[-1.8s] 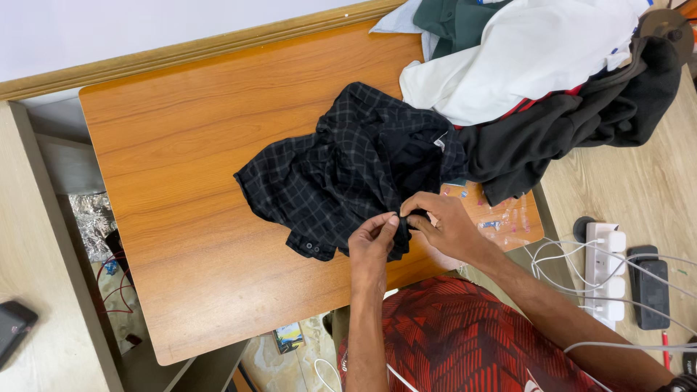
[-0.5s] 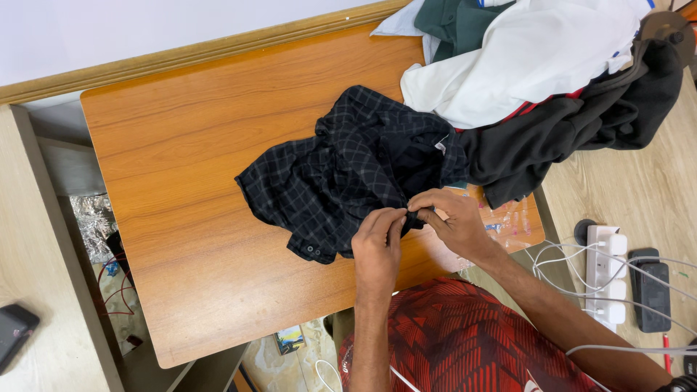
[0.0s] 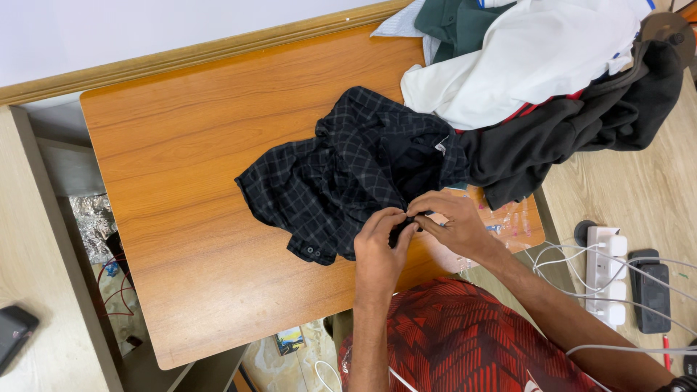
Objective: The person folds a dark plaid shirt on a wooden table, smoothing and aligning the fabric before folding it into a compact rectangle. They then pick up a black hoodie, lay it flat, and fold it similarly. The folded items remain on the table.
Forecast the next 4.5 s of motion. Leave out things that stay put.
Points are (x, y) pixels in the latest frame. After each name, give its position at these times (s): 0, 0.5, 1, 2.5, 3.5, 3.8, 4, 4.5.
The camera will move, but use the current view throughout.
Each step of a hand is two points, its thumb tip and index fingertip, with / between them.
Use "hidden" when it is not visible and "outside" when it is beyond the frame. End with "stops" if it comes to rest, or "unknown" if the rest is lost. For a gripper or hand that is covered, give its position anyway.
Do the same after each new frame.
left hand: (414, 224)/(404, 216) (407, 229)/(402, 222) (404, 227)/(399, 215) (398, 221)/(397, 215) (354, 245)/(350, 246) (350, 202)/(355, 203) (361, 200)/(365, 199) (384, 208)/(384, 211)
right hand: (413, 221)/(411, 211) (413, 225)/(408, 214) (411, 222)/(408, 211) (408, 220)/(407, 219) (402, 250)/(397, 243) (405, 244)/(401, 239) (404, 234)/(399, 228) (411, 221)/(409, 212)

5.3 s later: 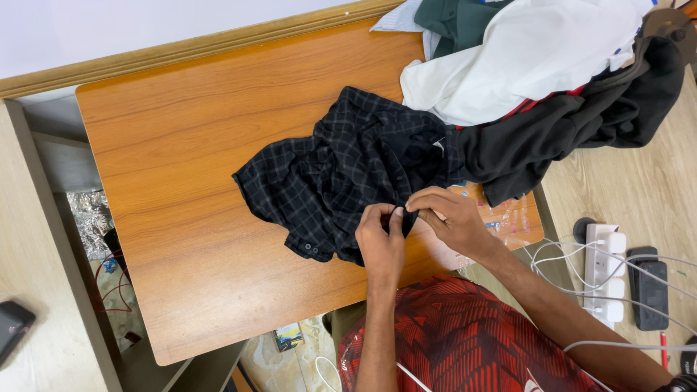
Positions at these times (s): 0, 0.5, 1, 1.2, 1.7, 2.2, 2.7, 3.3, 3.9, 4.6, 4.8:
left hand: (399, 209)/(397, 211) (396, 208)/(397, 212) (396, 212)/(397, 218) (397, 212)/(397, 218) (413, 219)/(396, 204) (409, 226)/(402, 210) (399, 220)/(399, 217) (399, 209)/(398, 210) (403, 212)/(403, 213) (379, 214)/(370, 227) (389, 219)/(366, 242)
right hand: (416, 211)/(411, 205) (411, 218)/(408, 207) (411, 218)/(410, 209) (410, 223)/(408, 214) (408, 220)/(407, 203) (413, 218)/(406, 210) (411, 220)/(405, 212) (411, 213)/(408, 209) (414, 218)/(412, 217) (413, 215)/(410, 209) (407, 227)/(404, 218)

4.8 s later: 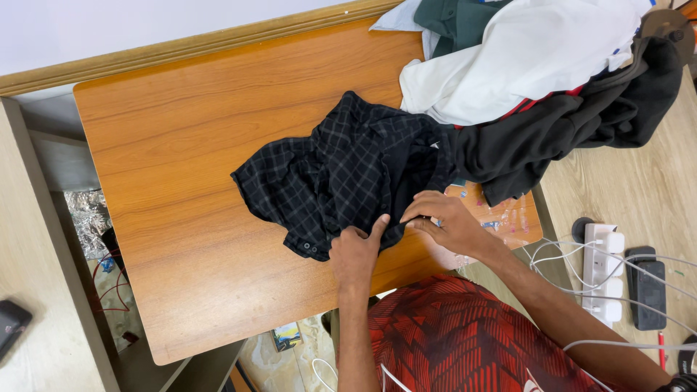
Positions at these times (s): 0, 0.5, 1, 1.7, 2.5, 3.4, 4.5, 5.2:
left hand: (389, 220)/(366, 242) (368, 216)/(362, 212) (382, 198)/(382, 206) (402, 201)/(391, 212) (342, 188)/(344, 193) (373, 195)/(373, 195) (396, 212)/(398, 212) (410, 212)/(380, 195)
right hand: (407, 227)/(404, 218) (407, 253)/(400, 248) (418, 207)/(413, 203) (416, 215)/(413, 212) (410, 219)/(408, 219) (414, 217)/(412, 209) stops

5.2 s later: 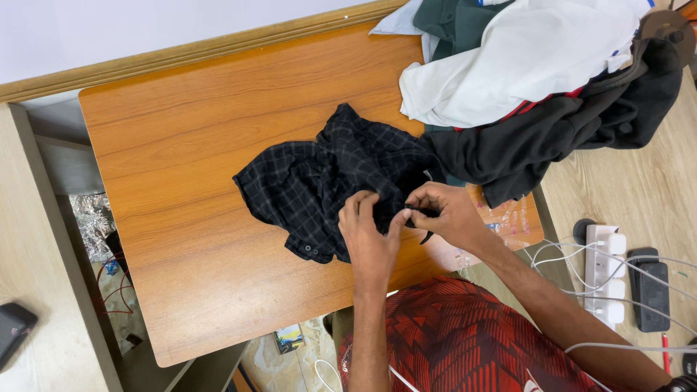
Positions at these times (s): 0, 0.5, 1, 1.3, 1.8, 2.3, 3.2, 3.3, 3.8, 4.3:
left hand: (407, 212)/(377, 196) (403, 217)/(400, 213) (401, 215)/(398, 212) (402, 212)/(399, 212) (401, 213)/(398, 213) (414, 217)/(402, 211) (374, 219)/(372, 220) (365, 221)/(363, 222) (410, 244)/(382, 215) (353, 204)/(354, 191)
right hand: (409, 214)/(409, 206) (411, 218)/(407, 211) (412, 219)/(408, 215) (414, 216)/(408, 211) (413, 213)/(409, 212) (413, 211)/(409, 210) (414, 216)/(404, 207) (412, 215)/(406, 209) (415, 200)/(413, 206) (398, 199)/(415, 163)

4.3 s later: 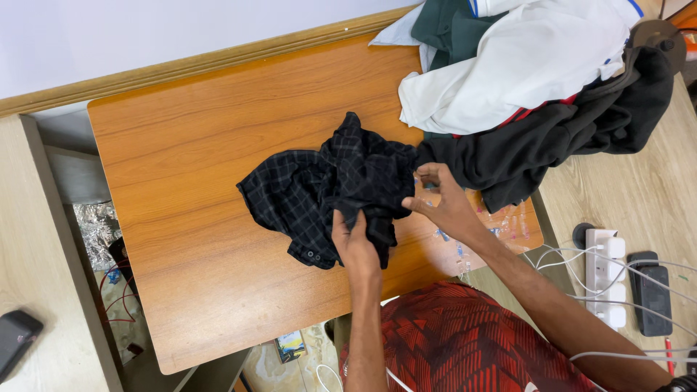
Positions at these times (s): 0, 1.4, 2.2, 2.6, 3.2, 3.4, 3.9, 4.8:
dark plaid shirt: (340, 191) (309, 189) (315, 188) (328, 197) (359, 196) (351, 194) (340, 196) (406, 195)
left hand: (357, 207)/(358, 194) (357, 208)/(353, 213) (313, 221)/(314, 200) (178, 167)/(155, 155) (365, 232)/(337, 178) (377, 211)/(370, 209) (369, 193)/(359, 191) (379, 200)/(327, 182)
right hand: (401, 202)/(417, 167) (360, 287)/(361, 277) (360, 215)/(362, 198) (415, 194)/(414, 177) (411, 205)/(404, 183) (387, 223)/(389, 188) (392, 180)/(390, 176) (511, 163)/(484, 141)

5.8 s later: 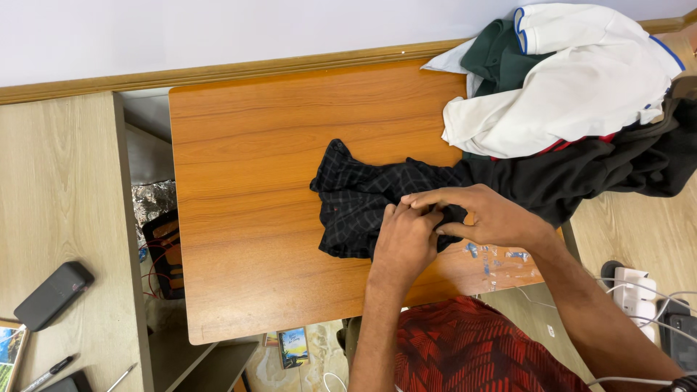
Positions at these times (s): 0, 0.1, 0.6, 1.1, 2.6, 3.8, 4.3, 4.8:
dark plaid shirt: (383, 197) (382, 198) (401, 200) (410, 193) (413, 197) (403, 202) (407, 203) (423, 200)
left hand: (434, 228)/(439, 215) (430, 229)/(438, 216) (386, 228)/(378, 215) (323, 179)/(317, 186) (294, 165)/(305, 186) (335, 156)/(350, 164) (325, 188)/(341, 165) (397, 209)/(400, 199)
right hand: (438, 237)/(407, 198) (438, 242)/(412, 202) (462, 188)/(461, 167) (532, 147)/(516, 127) (520, 177)/(535, 185) (455, 203)/(481, 193) (469, 192)/(476, 185) (426, 230)/(420, 199)

